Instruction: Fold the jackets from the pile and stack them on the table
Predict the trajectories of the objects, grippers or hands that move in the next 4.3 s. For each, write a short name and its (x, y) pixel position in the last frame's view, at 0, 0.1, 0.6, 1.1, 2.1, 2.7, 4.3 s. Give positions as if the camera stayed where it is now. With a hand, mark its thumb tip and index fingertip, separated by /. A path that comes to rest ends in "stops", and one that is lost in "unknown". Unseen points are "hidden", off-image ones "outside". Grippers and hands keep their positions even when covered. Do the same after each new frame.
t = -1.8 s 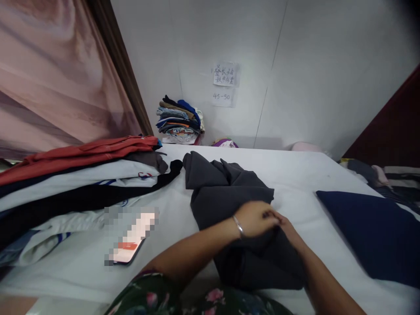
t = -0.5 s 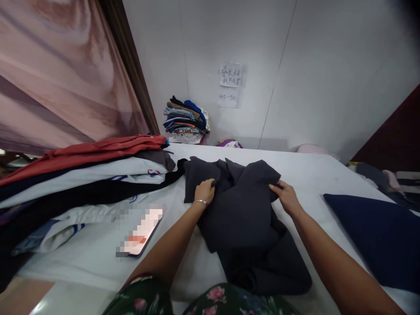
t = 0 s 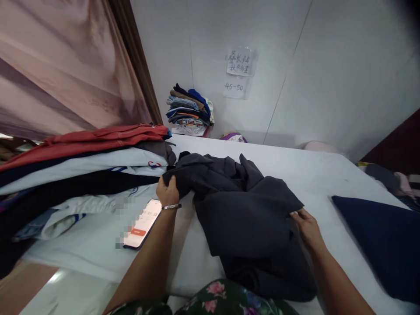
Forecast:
dark gray blazer: (246, 219) (247, 220) (248, 223) (247, 225) (246, 221) (241, 221) (238, 215)
left hand: (173, 176)/(173, 174) (172, 176)/(172, 176) (163, 178)/(159, 170) (203, 179)/(204, 173) (222, 186)/(220, 184) (207, 171)/(201, 173) (190, 160)/(187, 158)

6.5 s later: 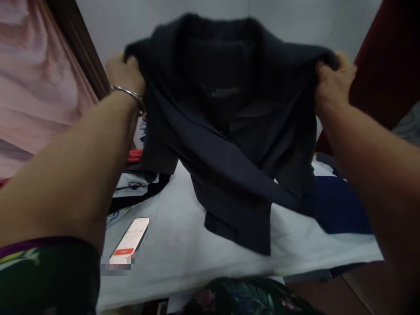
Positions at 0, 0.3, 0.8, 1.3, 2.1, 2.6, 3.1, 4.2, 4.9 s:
dark gray blazer: (230, 131) (229, 147) (229, 165) (229, 177) (224, 191) (226, 190) (226, 188) (222, 193) (224, 198)

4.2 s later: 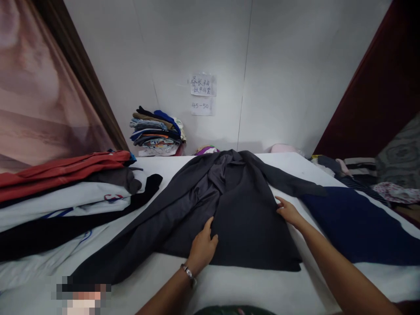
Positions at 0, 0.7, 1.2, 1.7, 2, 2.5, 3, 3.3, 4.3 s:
right hand: (278, 211)/(272, 197) (232, 168)/(235, 162) unknown

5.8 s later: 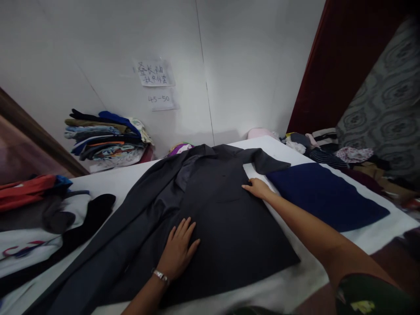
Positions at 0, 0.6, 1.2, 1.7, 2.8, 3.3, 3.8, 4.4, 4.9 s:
dark gray blazer: (194, 206) (193, 205) (195, 207) (196, 213) (198, 213) (199, 215) (206, 213) (196, 217) (196, 214)
left hand: (196, 240)/(195, 224) (192, 241)/(189, 227) (190, 232)/(186, 220) (187, 234)/(188, 221) (125, 237)/(125, 227) (111, 204)/(111, 209) (234, 226)/(231, 218) (223, 259)/(229, 249) (234, 229)/(238, 228)
right hand: (243, 186)/(248, 185) (257, 193)/(258, 197) (275, 216)/(274, 219) (281, 225)/(280, 228) (244, 192)/(243, 187) (243, 192)/(243, 186) (243, 191)/(242, 187) (203, 174)/(206, 171) (204, 162)/(206, 162)

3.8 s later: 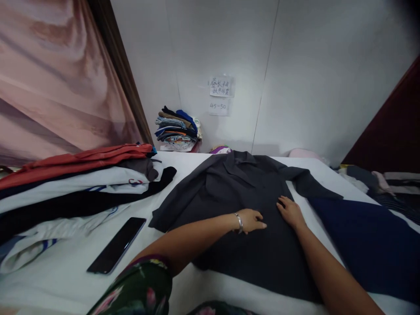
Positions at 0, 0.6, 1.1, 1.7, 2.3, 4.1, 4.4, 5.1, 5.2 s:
dark gray blazer: (240, 208) (232, 207) (230, 205) (237, 209) (237, 209) (231, 200) (230, 203) (234, 202) (234, 204)
left hand: (268, 227)/(264, 221) (254, 249)/(258, 245) (267, 230)/(270, 232) (183, 196)/(179, 193) (199, 181)/(197, 185) (200, 169)/(200, 170) unknown
right hand: (278, 203)/(277, 199) (244, 174)/(246, 173) (245, 164)/(246, 165) (256, 198)/(256, 190) (251, 214)/(252, 205) (232, 227)/(230, 212) (231, 225)/(230, 211) (242, 229)/(240, 219) (261, 230)/(257, 222)

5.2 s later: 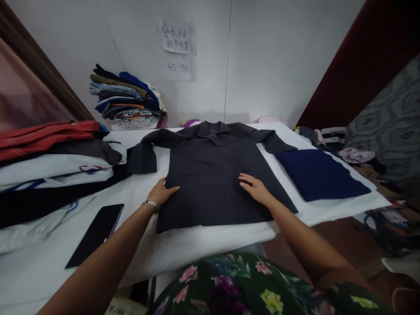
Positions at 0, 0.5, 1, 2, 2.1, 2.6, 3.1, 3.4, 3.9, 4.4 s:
left hand: (179, 187)/(170, 180) (173, 197)/(164, 185) (177, 208)/(165, 195) (206, 224)/(206, 212) (217, 227)/(220, 216) (209, 193)/(207, 201) (209, 201)/(212, 204) (212, 219)/(213, 219) (209, 218)/(219, 208) (209, 220)/(217, 211)
right hand: (240, 185)/(236, 180) (254, 205)/(250, 193) (255, 207)/(250, 201) (257, 189)/(253, 184) (260, 195)/(256, 187) (224, 228)/(216, 216) (219, 206)/(216, 206) (215, 223)/(221, 217) (225, 219)/(224, 219) (237, 221)/(225, 217)

